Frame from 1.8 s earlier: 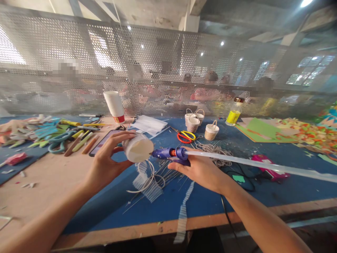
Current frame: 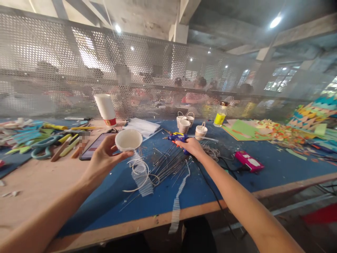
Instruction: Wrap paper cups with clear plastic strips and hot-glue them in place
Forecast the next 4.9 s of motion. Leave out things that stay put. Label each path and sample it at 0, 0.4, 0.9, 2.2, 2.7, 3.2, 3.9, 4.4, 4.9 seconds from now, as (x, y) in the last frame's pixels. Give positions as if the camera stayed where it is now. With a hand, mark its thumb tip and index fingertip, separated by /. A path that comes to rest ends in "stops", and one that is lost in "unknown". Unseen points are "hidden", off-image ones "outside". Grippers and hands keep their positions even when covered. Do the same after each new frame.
short white paper cup: (128, 141) (133, 145) (136, 146) (139, 156) (139, 165) (139, 167) (129, 154) (130, 155) (132, 156)
clear ribbed plastic strip: (142, 178) (142, 178) (144, 178) (164, 165) (164, 169) (163, 169) (153, 156) (153, 155) (155, 153)
left hand: (134, 152)/(126, 135) (136, 154)/(129, 139) (139, 156)/(130, 141) (144, 166)/(137, 139) (145, 174)/(148, 151) (143, 176)/(150, 160) (135, 162)/(140, 145) (137, 162)/(141, 146) (138, 163)/(143, 148)
right hand: (176, 142)/(179, 147) (178, 141)/(184, 142) (143, 162)/(145, 160) (155, 149)/(158, 150) (150, 155)/(154, 155) (150, 155)/(153, 156) (158, 150)/(160, 150) (161, 143)/(161, 142) (168, 136)/(168, 131)

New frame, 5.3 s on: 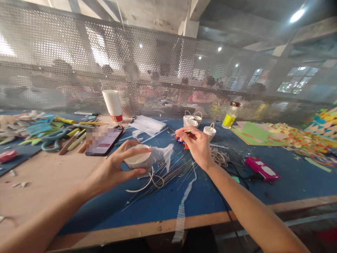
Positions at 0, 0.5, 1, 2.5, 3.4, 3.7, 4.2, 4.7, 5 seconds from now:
short white paper cup: (138, 158) (139, 160) (141, 162) (144, 169) (143, 170) (143, 171) (143, 173) stops
clear ribbed plastic strip: (164, 154) (164, 161) (165, 167) (166, 173) hidden hidden hidden hidden hidden
thin clear plastic stick: (187, 131) (195, 126) (165, 153) (168, 160) (164, 170) (161, 176) (163, 173) stops
left hand: (144, 167)/(151, 150) (146, 170)/(152, 152) (148, 171)/(155, 154) (148, 180)/(158, 165) (149, 179)/(158, 165) (149, 180)/(158, 167) (148, 184)/(159, 171) (149, 183)/(157, 167) (148, 185)/(157, 165)
right hand: (178, 133)/(177, 134) (192, 128)/(188, 125) (163, 153)/(157, 153) (161, 168)/(155, 171) (154, 174)/(149, 175) (149, 180)/(146, 183) (151, 184)/(146, 185) (154, 177)/(149, 179) (153, 184)/(150, 185)

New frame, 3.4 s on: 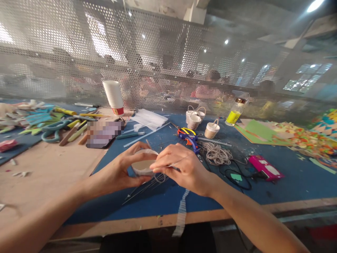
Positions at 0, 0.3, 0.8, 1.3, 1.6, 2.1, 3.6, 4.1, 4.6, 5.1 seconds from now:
thin clear plastic stick: (167, 167) (164, 172) (166, 169) (168, 166) (169, 169) (174, 158) (166, 175) (165, 175) (166, 175) (171, 171)
left hand: (151, 174)/(160, 160) (151, 175)/(160, 163) (150, 179)/(161, 166) (150, 179)/(159, 162) (149, 180)/(159, 160) (147, 181)/(155, 154) (146, 181)/(153, 149) (149, 183)/(155, 151) stops
right hand: (157, 170)/(151, 170) (151, 176)/(147, 178) (153, 180)/(148, 181) (156, 173)/(151, 175) (156, 180)/(153, 181) (162, 170)/(159, 172) (148, 185)/(146, 184) (148, 189)/(147, 187) (150, 192)/(149, 190) (155, 190)/(154, 190)

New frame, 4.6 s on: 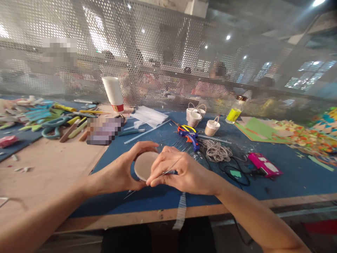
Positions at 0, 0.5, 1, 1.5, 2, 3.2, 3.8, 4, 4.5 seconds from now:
short white paper cup: (147, 167) (147, 166) (147, 164) (147, 166) (148, 170) (146, 155) (149, 148) (145, 144) (150, 156)
clear ribbed plastic strip: hidden hidden hidden hidden hidden (164, 157) (166, 156) (166, 161) (170, 184)
thin clear plastic stick: (167, 171) (171, 167) (174, 158) (173, 170) (175, 169) (170, 157) (183, 142) (187, 136) (199, 122)
left hand: (149, 180)/(156, 147) (148, 179)/(156, 147) (148, 177)/(154, 146) (149, 179)/(154, 147) (147, 182)/(157, 150) (147, 169)/(148, 139) (151, 163)/(151, 138) (144, 157)/(148, 133) (138, 166)/(157, 146)
right hand: (151, 187)/(150, 185) (155, 185)/(154, 184) (163, 169)/(158, 169) (162, 184)/(157, 184) (165, 186)/(162, 188) (158, 172)/(158, 141) (153, 168)/(160, 143) (163, 165)/(166, 132) (193, 123)/(185, 122)

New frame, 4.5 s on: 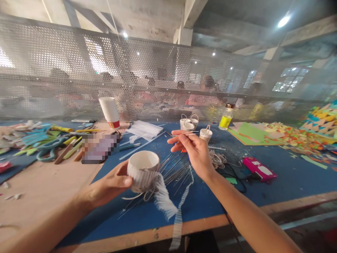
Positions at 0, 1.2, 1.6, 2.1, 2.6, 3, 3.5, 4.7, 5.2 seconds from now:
short white paper cup: (143, 170) (149, 178) (147, 176) (146, 171) (151, 180) (153, 179) (148, 169) (146, 169) (145, 169)
clear ribbed plastic strip: (163, 197) (163, 202) (163, 197) (165, 194) (172, 202) (178, 205) (169, 196) (170, 188) (170, 191)
thin clear plastic stick: (185, 134) (169, 155) (167, 158) (169, 157) (167, 158) (169, 157) (159, 160) (164, 159) (155, 169)
left hand: (130, 182)/(150, 160) (139, 196)/(153, 163) (140, 192)/(152, 161) (141, 186)/(148, 158) (141, 196)/(157, 168) (146, 199)/(158, 166) (151, 185)/(145, 156) (150, 184)/(142, 156) (151, 181)/(142, 158)
right hand: (180, 136)/(172, 135) (161, 159)/(161, 161) (161, 161)/(161, 162) (162, 161)/(162, 162) (158, 164)/(156, 164) (161, 160)/(161, 161) (152, 164)/(152, 166) (157, 165)/(157, 166) (141, 174)/(144, 175)

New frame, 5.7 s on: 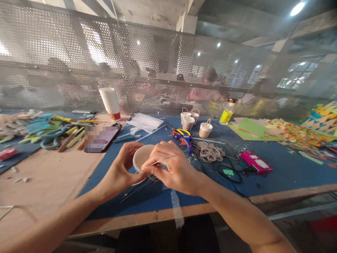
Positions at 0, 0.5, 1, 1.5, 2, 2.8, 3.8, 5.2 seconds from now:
clear ribbed plastic strip: (170, 182) (171, 185) (171, 189) (173, 185) (170, 182) (169, 187) (170, 173) (162, 165)
thin clear plastic stick: (158, 161) (160, 151) (160, 161) (166, 155) (170, 141) (157, 140) hidden hidden
left hand: (151, 171)/(142, 149) (150, 175)/(148, 148) (149, 177)/(148, 150) (147, 177)/(148, 150) (144, 173)/(147, 147) (141, 178)/(150, 149) (148, 167)/(148, 146) (146, 176)/(150, 151)
right hand: (143, 168)/(145, 170) (151, 155)/(151, 157) (147, 168)/(148, 170) (155, 167)/(155, 168) (162, 141)/(161, 144) (156, 138)/(154, 138) (156, 152)/(157, 145) (158, 162)/(154, 162)

